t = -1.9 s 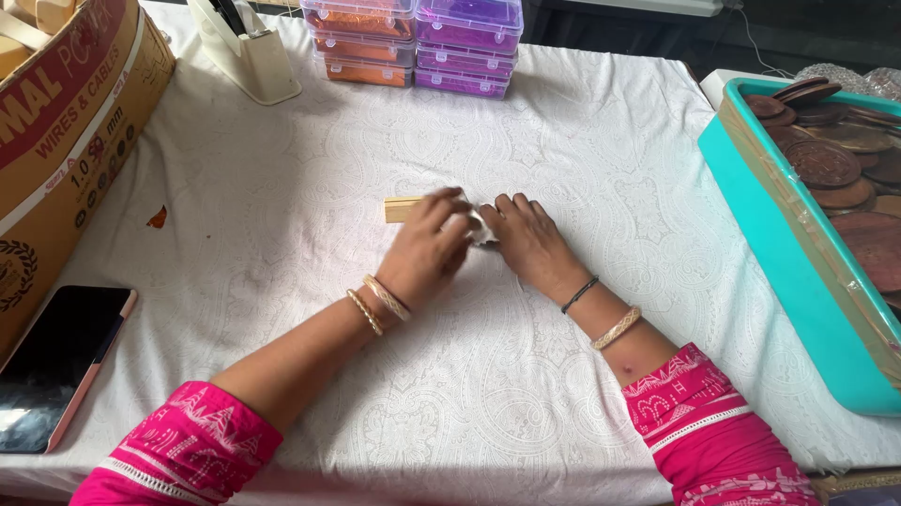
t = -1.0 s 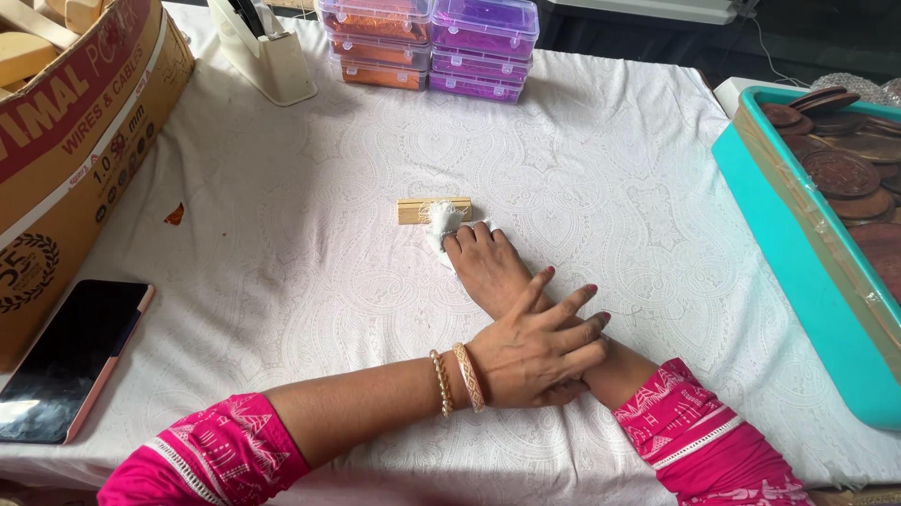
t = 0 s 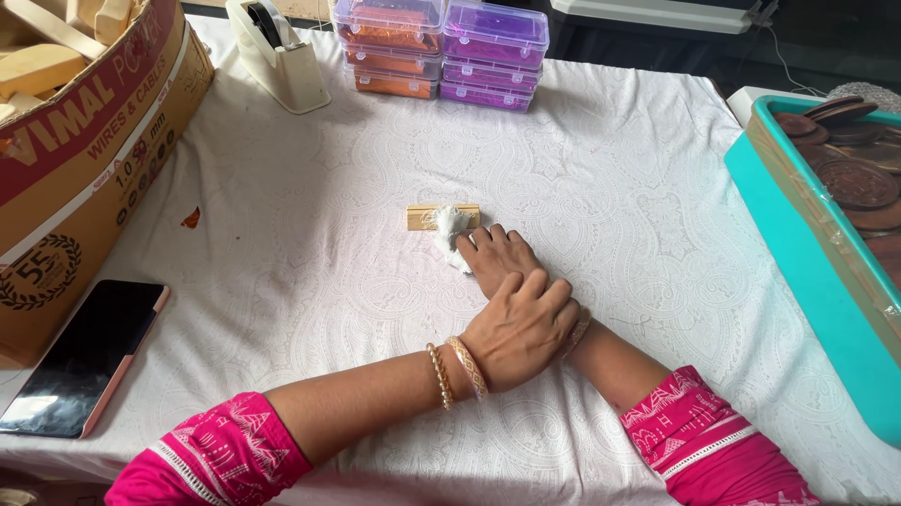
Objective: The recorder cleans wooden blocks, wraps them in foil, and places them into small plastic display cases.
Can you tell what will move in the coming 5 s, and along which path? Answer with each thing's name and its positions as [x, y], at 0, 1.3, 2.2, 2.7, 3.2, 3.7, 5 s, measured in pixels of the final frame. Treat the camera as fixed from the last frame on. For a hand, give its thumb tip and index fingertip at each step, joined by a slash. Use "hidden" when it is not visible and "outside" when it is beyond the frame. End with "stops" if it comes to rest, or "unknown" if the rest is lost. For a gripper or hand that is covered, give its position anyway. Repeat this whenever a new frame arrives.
white cleaning cloth: [452, 236] [415, 317] [435, 307] [482, 246] [516, 217] [554, 189] [481, 233]
grooved wooden block: [439, 218] [460, 219] [461, 221] [439, 224] stops
rounded wooden block: hidden hidden hidden hidden hidden [461, 162] [472, 244]
left hand: [566, 335]/[565, 309] [446, 192]/[456, 206] [473, 205]/[471, 215] outside outside [450, 169]/[439, 150] [469, 220]/[482, 219]
right hand: [478, 265]/[473, 242] [413, 321]/[426, 300] [439, 318]/[447, 290] [494, 266]/[500, 234] [520, 243]/[514, 213] [557, 193]/[562, 179] [477, 269]/[492, 226]

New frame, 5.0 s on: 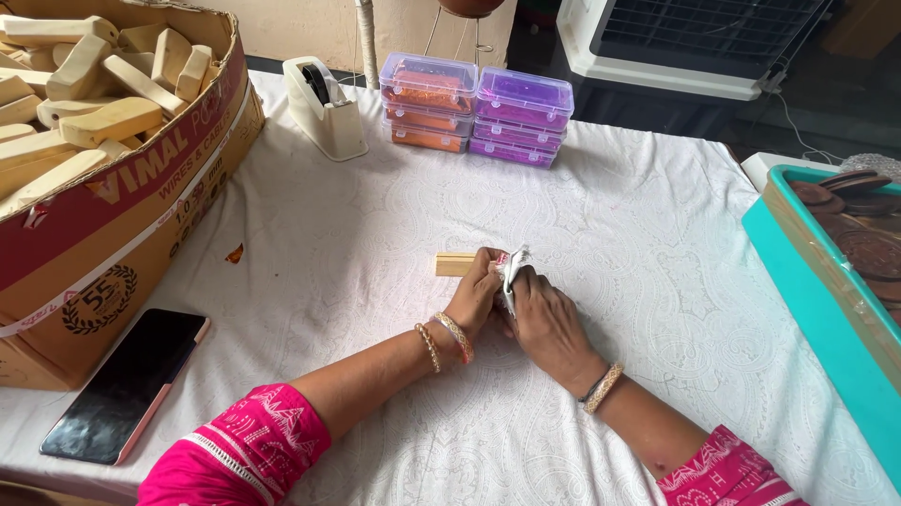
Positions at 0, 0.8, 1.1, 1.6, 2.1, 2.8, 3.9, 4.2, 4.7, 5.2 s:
white cleaning cloth: [512, 278] [571, 241] [576, 272] [622, 270] [622, 270] [622, 270] [622, 270] [580, 273] [603, 265] [632, 265]
grooved wooden block: [463, 264] [475, 265] [480, 265] [479, 262] [479, 268] [471, 241] [489, 264] [434, 224] [428, 225] [442, 220]
rounded wooden block: [500, 288] [503, 284] [489, 293] [487, 295] [488, 295] [491, 292] [489, 278] [437, 235] [429, 235] [442, 232]
left hand: [498, 265]/[510, 264] [499, 253]/[484, 257] [477, 259]/[460, 250] [474, 272]/[457, 253] [464, 284]/[465, 245] [463, 252]/[470, 229] [468, 290]/[473, 262] [423, 250]/[417, 224] [435, 261]/[414, 219] [424, 236]/[419, 232]
right hand: [505, 312]/[521, 271] [586, 237]/[591, 253] [582, 262]/[591, 248] [507, 312]/[513, 273] [509, 314]/[515, 281] [510, 313]/[520, 282] [520, 303]/[523, 266] [576, 268]/[590, 240] [622, 258]/[610, 243] [635, 285]/[645, 261]

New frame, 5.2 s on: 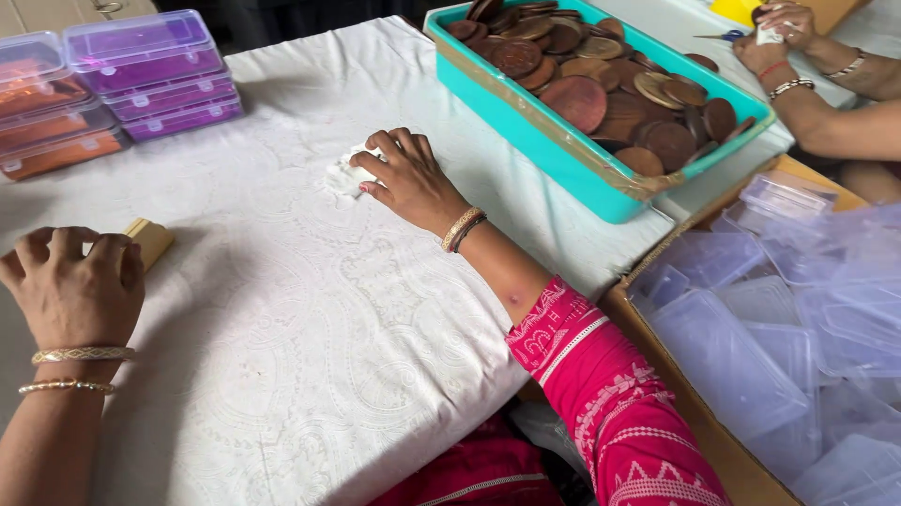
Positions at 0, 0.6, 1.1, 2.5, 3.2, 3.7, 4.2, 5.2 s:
white cleaning cloth: [352, 173] [380, 170] [380, 170] [358, 171] [295, 241] [328, 231] [336, 243] [429, 178]
grooved wooden block: [137, 236] [152, 234] [143, 231] [84, 268] stops
rounded wooden block: [149, 249] [165, 243] [157, 239] [96, 280] stops
clear hinged plastic case: hidden hidden hidden [284, 227] [322, 269] [316, 272] [283, 250] [294, 243]
left hand: [125, 265]/[116, 265] [179, 258]/[172, 247] [172, 266]/[166, 252] [199, 247]/[191, 203] [227, 249]/[241, 226] [224, 250]/[236, 227] [185, 244]/[186, 225] [301, 298]/[289, 278]
right hand: [363, 190]/[357, 163] [830, 96]/[848, 92] [852, 206]/[900, 211] [263, 170]/[283, 168] [257, 285]/[244, 267] [290, 233]/[287, 230] [306, 256]/[297, 236] [420, 173]/[419, 164]

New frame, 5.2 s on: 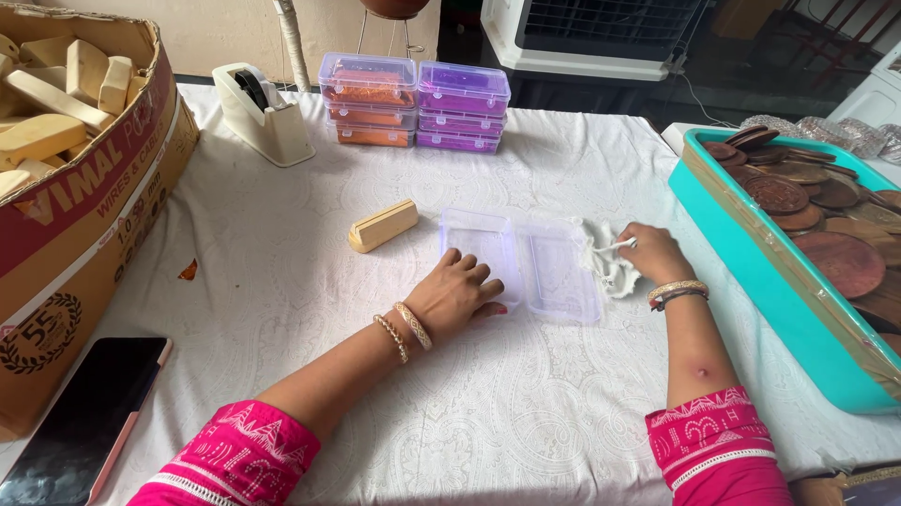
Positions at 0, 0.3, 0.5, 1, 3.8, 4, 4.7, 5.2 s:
white cleaning cloth: [608, 259] [547, 252] [474, 240] [468, 231] hidden hidden [602, 253] [602, 253]
clear hinged plastic case: [515, 266] [496, 253] [472, 251] [471, 255] hidden [588, 242] stops
orange and silver foil sheet: hidden hidden hidden hidden hidden outside [419, 320] [448, 321]
left hand: [502, 312]/[495, 292] [499, 309]/[491, 303] [494, 312]/[486, 307] [497, 316]/[488, 310] unknown
right hand: [620, 252]/[621, 244] [547, 248]/[538, 225] [489, 258]/[479, 247] [487, 255]/[468, 240] [500, 128]/[503, 131] [576, 159]/[578, 163] [470, 287]/[468, 258] [490, 256]/[493, 237]

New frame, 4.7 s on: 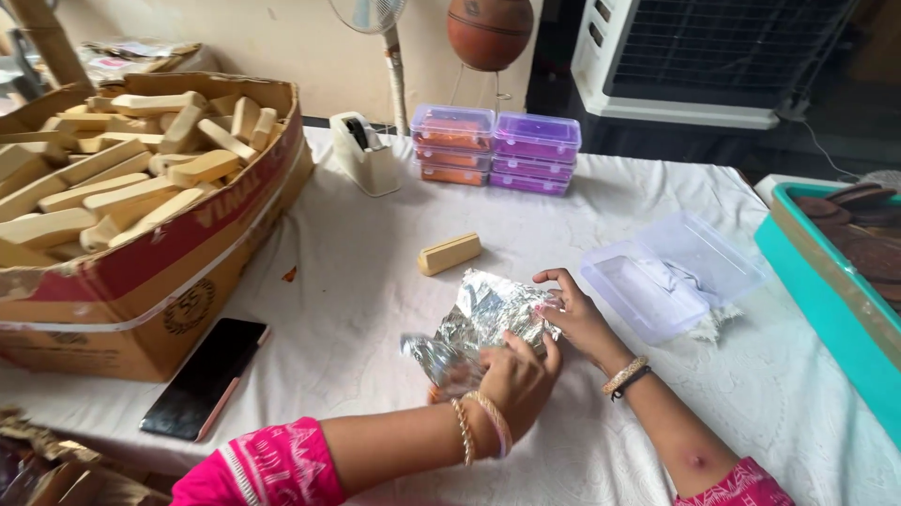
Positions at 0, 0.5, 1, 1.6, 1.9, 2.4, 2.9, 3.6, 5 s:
grooved wooden block: [450, 250] [450, 250] [450, 250] [450, 250] [450, 250] [450, 250] [450, 243] [513, 289] [499, 310]
rounded wooden block: [452, 260] [452, 260] [452, 260] [452, 260] [452, 260] [452, 260] [453, 254] [513, 301] [500, 300]
orange and silver foil sheet: [481, 332] [509, 337] [500, 336] [503, 349] [495, 341] [502, 346] [502, 348] [502, 348] [509, 352]
left hand: [535, 373]/[544, 329] [524, 371]/[545, 332] [504, 325]/[501, 290] [524, 374]/[521, 307] [521, 368]/[523, 303] [516, 366]/[523, 304] [451, 266]/[436, 244] [498, 313]/[497, 281] [494, 280]/[485, 269]
right hand: [535, 309]/[536, 282] [558, 283]/[563, 265] [530, 324]/[532, 268] [534, 312]/[539, 308] [532, 450]/[543, 415] [510, 364]/[508, 368] [515, 330]/[512, 317] [528, 309]/[549, 276] [519, 332]/[523, 300]

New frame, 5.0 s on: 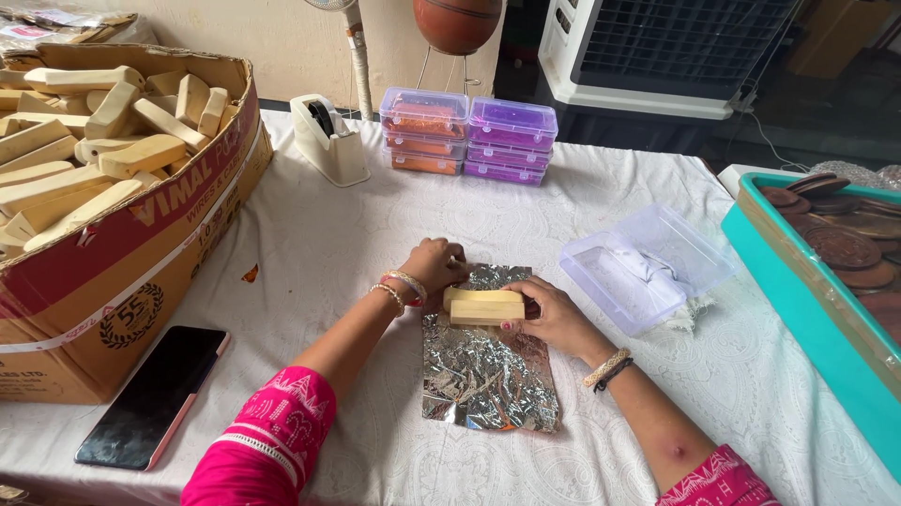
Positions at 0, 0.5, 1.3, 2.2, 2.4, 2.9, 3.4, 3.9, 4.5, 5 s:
left hand: [471, 274]/[461, 262] [475, 283]/[470, 276] [473, 323]/[476, 306] [467, 321]/[457, 309] [461, 324]/[458, 311] [466, 290]/[456, 276] [478, 323]/[477, 289] [477, 329]/[479, 295] [474, 325]/[477, 303] [472, 327]/[486, 304]
right hand: [501, 328]/[504, 294] [505, 326]/[514, 291] [511, 317]/[528, 265] [516, 334]/[527, 320] [514, 335]/[527, 321] [515, 334]/[525, 322] [515, 332]/[529, 319] [510, 326]/[503, 293] stops

